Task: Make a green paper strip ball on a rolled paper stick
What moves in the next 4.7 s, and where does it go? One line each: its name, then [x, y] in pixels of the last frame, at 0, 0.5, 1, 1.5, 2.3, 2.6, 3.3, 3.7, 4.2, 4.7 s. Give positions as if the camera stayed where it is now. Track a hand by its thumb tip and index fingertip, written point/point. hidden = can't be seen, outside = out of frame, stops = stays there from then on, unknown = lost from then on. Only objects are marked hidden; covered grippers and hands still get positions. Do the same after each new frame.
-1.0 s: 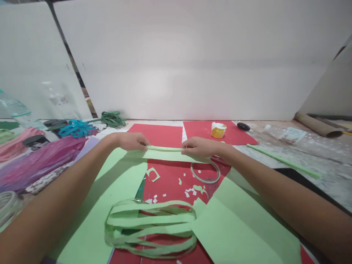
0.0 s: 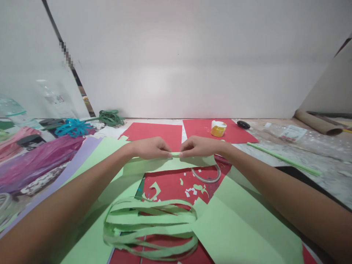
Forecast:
light green paper being rolled into a stick: [171, 161] [172, 161] [172, 161] [172, 162] [171, 162] [173, 163] [172, 155] [172, 147] [171, 150] [168, 160]
left hand: [171, 155]/[159, 155] [165, 156]/[159, 161] [158, 157]/[159, 160] [160, 160]/[161, 163] [142, 155]/[149, 156] [163, 158]/[166, 160] [151, 152]/[153, 153] [144, 147]/[147, 149] [161, 148]/[168, 153] [161, 157]/[152, 162]
right hand: [181, 156]/[187, 160] [180, 157]/[180, 158] [183, 159]/[185, 158] [182, 158]/[184, 163] [189, 160]/[191, 162] [186, 161]/[189, 162] [189, 152]/[189, 156] [189, 143]/[189, 146] [182, 150]/[180, 148] [180, 155]/[182, 158]

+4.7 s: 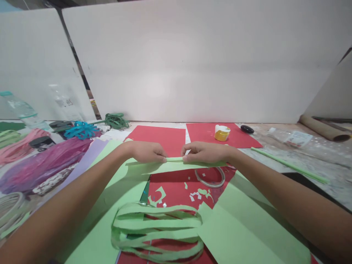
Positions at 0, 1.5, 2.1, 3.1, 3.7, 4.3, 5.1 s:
light green paper being rolled into a stick: [173, 164] [159, 161] [159, 160] [161, 163] stops
left hand: [166, 160]/[157, 166] [131, 156]/[134, 158] [123, 156]/[128, 158] [148, 160]/[147, 166] [138, 161]/[144, 163] [133, 162]/[134, 166] [139, 161]/[142, 163]
right hand: [184, 159]/[186, 162] [180, 158]/[178, 162] [186, 160]/[186, 163] [176, 159]/[174, 159] [181, 162]/[178, 161] [176, 164]/[179, 166] [176, 164]/[177, 165]

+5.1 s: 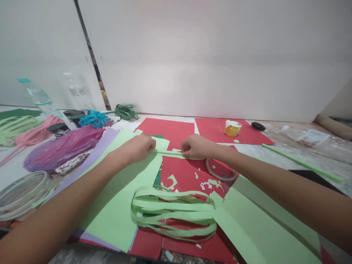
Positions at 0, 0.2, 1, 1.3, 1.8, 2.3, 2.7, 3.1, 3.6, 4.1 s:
light green paper being rolled into a stick: [171, 154] [170, 153] [174, 146] [189, 140] [194, 149] [188, 153] [195, 152] [197, 151] [202, 159] [198, 156]
left hand: [150, 150]/[152, 152] [149, 151]/[150, 154] [157, 148]/[163, 146] [188, 142]/[177, 144] [190, 151]/[175, 156] [186, 154]/[172, 154] [198, 155]/[178, 155] [203, 160]/[186, 153] [214, 170]/[187, 166] [207, 159]/[184, 163]
right hand: [186, 155]/[186, 156] [187, 155]/[188, 158] [189, 148]/[192, 149] [214, 145]/[217, 149] [221, 149]/[225, 153] [216, 161]/[221, 165] [218, 160]/[226, 169] [220, 171]/[245, 176] [221, 170]/[238, 179] [249, 142]/[237, 144]

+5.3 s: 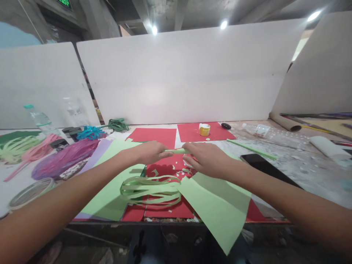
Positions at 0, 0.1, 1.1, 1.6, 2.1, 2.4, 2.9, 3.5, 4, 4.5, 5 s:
light green paper being rolled into a stick: [171, 152] [171, 153] [170, 156] [169, 160] [167, 157] [169, 160] [170, 164] [169, 165] [163, 159] [158, 150] [156, 150]
left hand: [174, 154]/[159, 159] [175, 154]/[158, 158] [161, 157]/[163, 152] [160, 159]/[159, 164] [153, 152]/[151, 156] [158, 156]/[156, 163] [161, 162]/[160, 167] [154, 163]/[154, 164] [145, 154]/[149, 153] [143, 150]/[145, 153] [127, 151]/[130, 153]
right hand: [184, 157]/[186, 154] [185, 156]/[189, 155] [182, 151]/[187, 157] [183, 157]/[190, 162] [187, 158]/[190, 162] [185, 158]/[188, 163] [185, 161]/[185, 164] [189, 162]/[189, 165] [178, 154]/[177, 156] [174, 146]/[174, 149] [181, 146]/[181, 148]

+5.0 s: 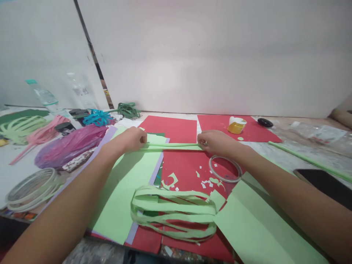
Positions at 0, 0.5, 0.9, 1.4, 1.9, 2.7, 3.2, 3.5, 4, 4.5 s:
left hand: [138, 144]/[142, 146] [138, 149]/[141, 150] [147, 145]/[143, 149] [147, 145]/[153, 144] [148, 144]/[150, 147] [149, 143]/[150, 146] [148, 141]/[150, 145] [148, 139]/[146, 147] stops
right hand: [206, 145]/[206, 147] [209, 150]/[205, 150] [209, 147]/[207, 149] [206, 146]/[203, 145] [209, 144]/[208, 146] [204, 144]/[204, 146] [206, 145]/[203, 147] [202, 143]/[203, 147] [194, 145]/[197, 144] [198, 143]/[204, 149]

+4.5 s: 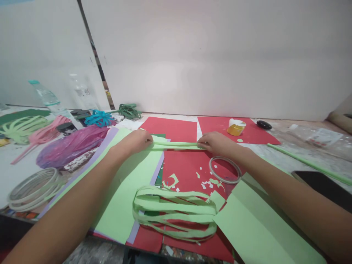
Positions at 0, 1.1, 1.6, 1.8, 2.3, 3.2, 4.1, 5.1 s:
left hand: [149, 143]/[149, 148] [138, 140]/[140, 142] [153, 144]/[155, 144] [155, 144]/[155, 148] [152, 143]/[151, 149] [150, 143]/[153, 147] [146, 144]/[150, 146] [144, 146]/[145, 148]
right hand: [199, 144]/[205, 151] [202, 142]/[208, 148] [203, 147]/[201, 150] [201, 147]/[200, 150] [208, 139]/[203, 135] [201, 147]/[203, 151] [203, 147]/[202, 150] [207, 150]/[203, 153]

